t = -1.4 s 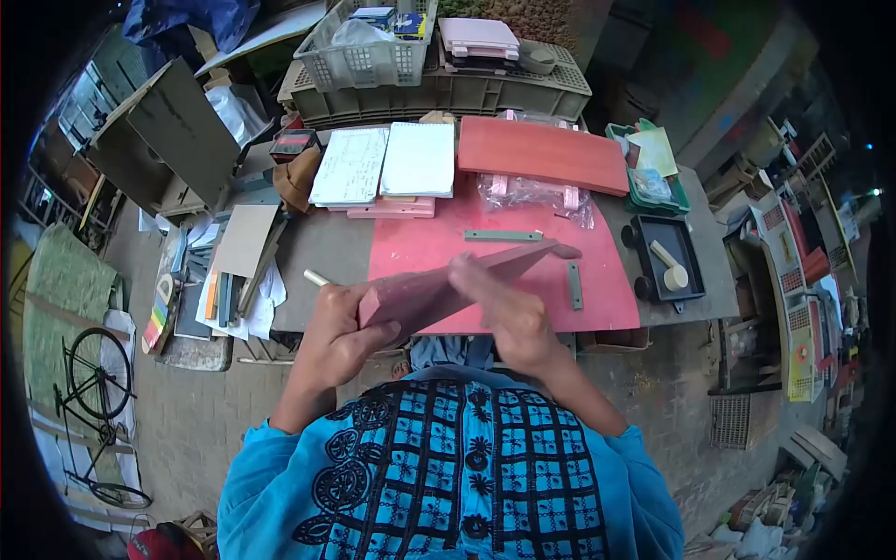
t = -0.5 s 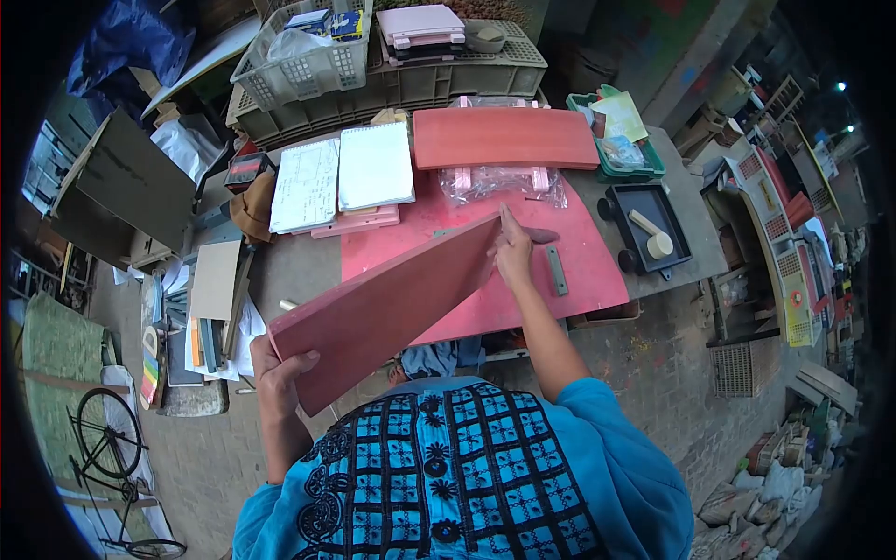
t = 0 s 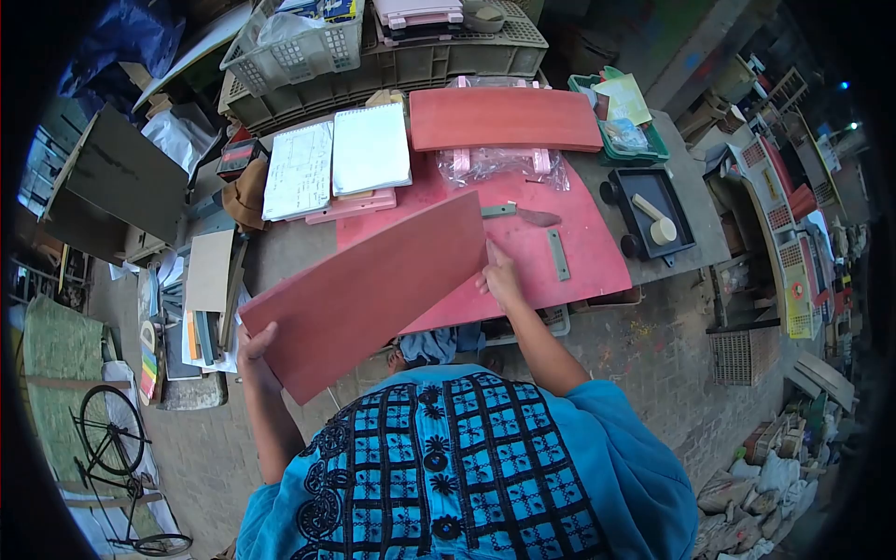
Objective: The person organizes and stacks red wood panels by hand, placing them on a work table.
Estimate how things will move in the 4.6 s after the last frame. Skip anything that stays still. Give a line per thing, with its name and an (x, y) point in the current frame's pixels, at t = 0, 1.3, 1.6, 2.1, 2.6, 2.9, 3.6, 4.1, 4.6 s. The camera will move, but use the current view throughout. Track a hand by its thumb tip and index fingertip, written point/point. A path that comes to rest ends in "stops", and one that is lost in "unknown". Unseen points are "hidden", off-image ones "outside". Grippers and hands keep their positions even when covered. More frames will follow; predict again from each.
red wood panel: (375, 290) (415, 279) (421, 273) (426, 269) (431, 265) (434, 263) (443, 265) stops
small pale sandpaper piece: hidden (503, 246) (505, 240) (512, 225) (494, 231) (473, 238) (420, 255) (411, 254) (449, 271)
left hand: (274, 327)/(276, 292) (333, 274)/(332, 261) (343, 277)/(328, 253) unknown
right hand: (487, 271)/(487, 240) (500, 264)/(499, 250) (505, 253)/(510, 236) (501, 247)/(500, 222) (479, 241)/(487, 221) (505, 226)/(514, 212) (414, 284)/(405, 258) (406, 275)/(401, 248) (445, 288)/(440, 266)

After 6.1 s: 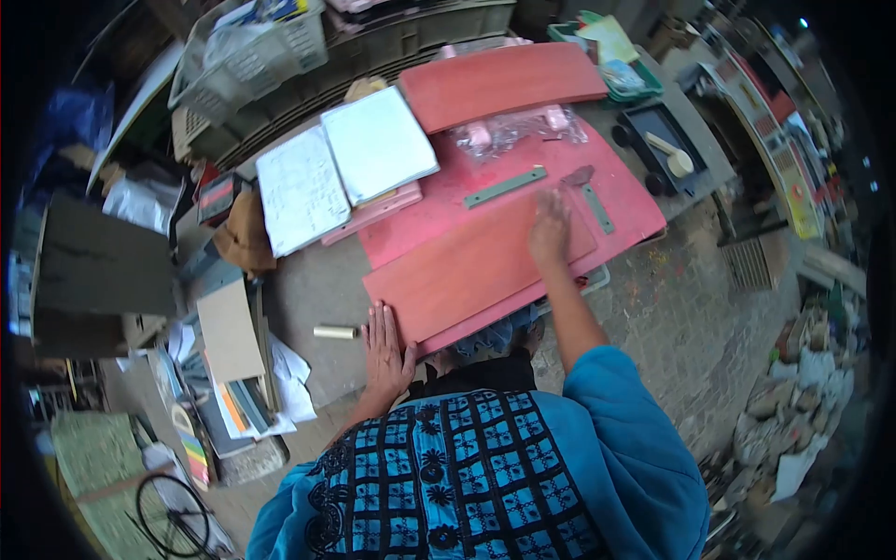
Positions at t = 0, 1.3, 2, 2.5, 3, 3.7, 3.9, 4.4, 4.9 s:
small pale sandpaper piece: hidden hidden hidden hidden hidden (409, 302) (525, 237) (575, 212) (607, 229)
left hand: (412, 344)/(387, 308) (402, 353)/(370, 322) (407, 380)/(373, 359) (412, 383)/(375, 365) (416, 384)/(374, 364) (397, 350)/(368, 326) (388, 329)/(369, 308) (371, 297)/(380, 292) (336, 302)/(344, 283)
right hand: (540, 218)/(541, 193) (381, 309)/(359, 293) (410, 342)/(377, 340) (422, 347)/(392, 362) (505, 272)/(483, 270) (429, 318)/(400, 307) (532, 259)/(515, 237) (575, 214)/(576, 204) (614, 206)/(606, 191)

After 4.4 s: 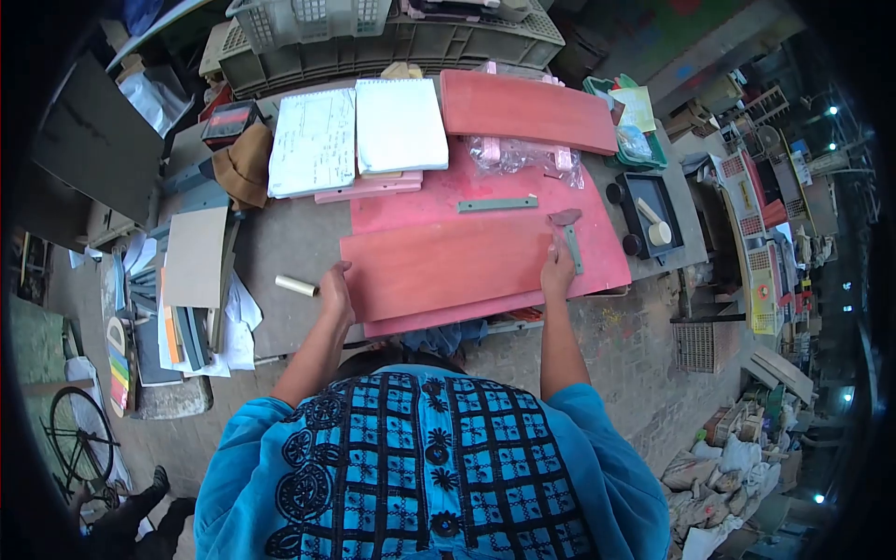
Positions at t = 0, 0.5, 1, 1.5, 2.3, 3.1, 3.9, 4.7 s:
small pale sandpaper piece: (554, 246) (578, 269) (566, 251) (459, 238) hidden hidden hidden hidden
left hand: (345, 265)/(353, 264) (317, 256)/(328, 242) (326, 280)/(340, 237) (353, 299)/(360, 270) (350, 296)/(355, 281) (351, 296)/(354, 280) (330, 282)/(352, 276) (317, 281)/(353, 270)
right hand: (554, 248)/(557, 239) (591, 251)/(587, 236) (572, 258)/(568, 242) (459, 257)/(447, 227) (526, 241)/(530, 214) (541, 256)/(549, 228) (513, 262)/(513, 236) (434, 267)/(421, 238)

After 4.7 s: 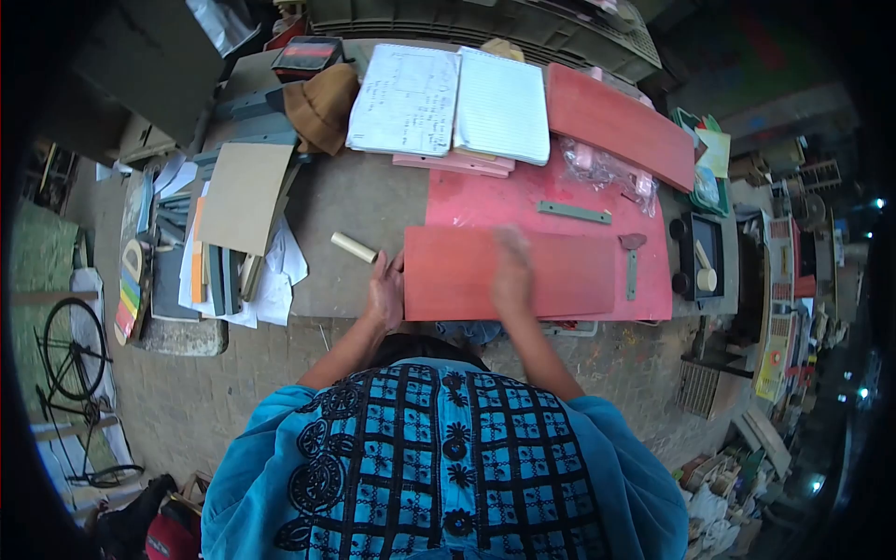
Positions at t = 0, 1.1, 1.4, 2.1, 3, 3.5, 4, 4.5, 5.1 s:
red wood panel: (510, 274) (509, 273) (503, 272) (478, 282) (522, 274) (518, 277) (521, 279) stops
small pale sandpaper piece: hidden (466, 224) hidden hidden (616, 305) (614, 257) (441, 270) (446, 254) (447, 322)
left hand: (383, 250)/(421, 245) (382, 251)/(418, 244) (380, 251)/(415, 243) (387, 255)/(428, 248) (393, 253)/(410, 243) (387, 257)/(414, 244) (382, 259)/(411, 246) (378, 265)/(415, 250) (371, 267)/(416, 248)
right hand: (506, 262)/(501, 230) (470, 247)/(460, 218) (416, 268)/(396, 245) (541, 272)/(538, 251) (596, 315)/(594, 294) (597, 265)/(601, 244) (437, 277)/(416, 260) (436, 263)/(412, 245) (447, 331)/(417, 324)

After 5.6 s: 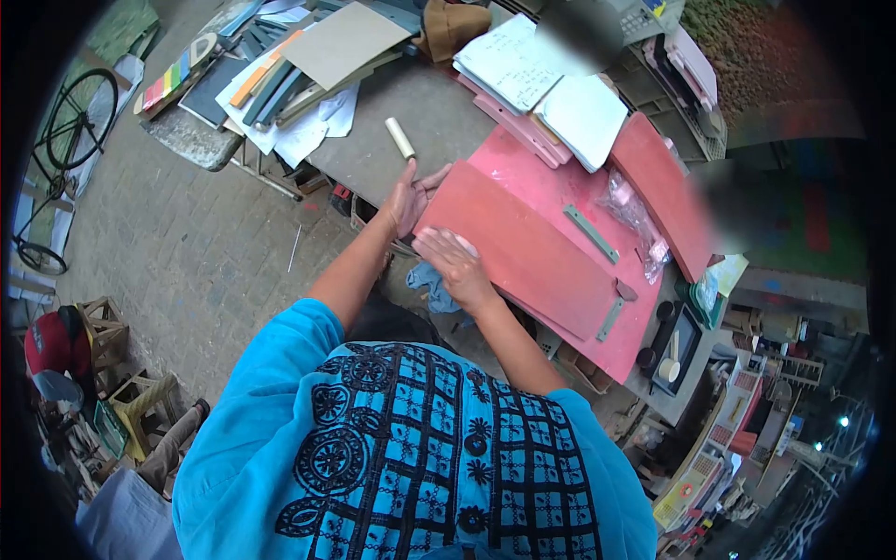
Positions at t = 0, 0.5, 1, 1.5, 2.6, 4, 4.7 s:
red wood panel: (518, 251) (524, 253) (529, 260) (535, 268) (610, 257) (676, 206) (577, 246)
stack of red wood panels: (664, 193) (664, 193) (664, 193) (664, 193) (664, 193) (667, 210) (578, 226)
small pale sandpaper piece: (459, 246) (497, 267) (498, 249) (628, 333) stops
left hand: (414, 157)/(455, 169) (422, 160)/(455, 171) (430, 168)/(450, 182) (475, 194)/(483, 204) (573, 169)/(577, 159) (643, 126)/(633, 125) (452, 115)/(473, 120)
right hand: (450, 263)/(426, 243) (502, 278)/(497, 255) (496, 257)/(497, 232) (578, 288)/(596, 283) (661, 319)/(656, 317) (724, 258)/(711, 266) (655, 331)/(644, 316)

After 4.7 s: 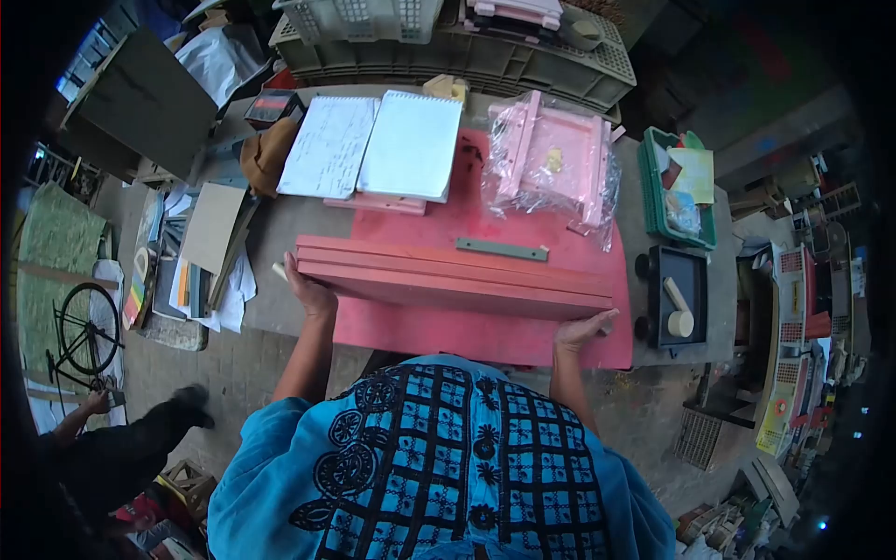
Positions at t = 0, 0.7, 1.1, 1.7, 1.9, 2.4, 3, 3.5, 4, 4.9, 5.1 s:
red wood panel: (455, 291) (435, 309) (436, 308) (439, 304) (436, 306) (441, 343) (426, 299) (423, 315) (418, 328) (441, 327) (441, 323)
stack of red wood panels: (455, 266) (440, 294) (441, 293) (443, 291) (438, 293) (445, 324) (435, 272) (425, 296) (424, 307) (448, 303) (472, 294)
left hand: (284, 256)/(304, 245) (293, 263)/(319, 265) (295, 261)/(321, 263) (296, 259)/(322, 260) (295, 263)/(321, 263) (312, 281)/(331, 285) (305, 282)/(312, 259) (310, 299)/(313, 254) (303, 302)/(306, 271) (359, 306)/(373, 278) (373, 297)/(382, 269)
right hand: (616, 313)/(604, 297) (392, 287)/(401, 276) (428, 277)/(435, 279) (464, 277)/(473, 289) (568, 293)/(566, 301) (560, 322)/(559, 320) (531, 330)/(558, 302) (572, 315)/(575, 304) (471, 309)/(500, 294) (425, 329)/(453, 333) (413, 321)/(427, 323)

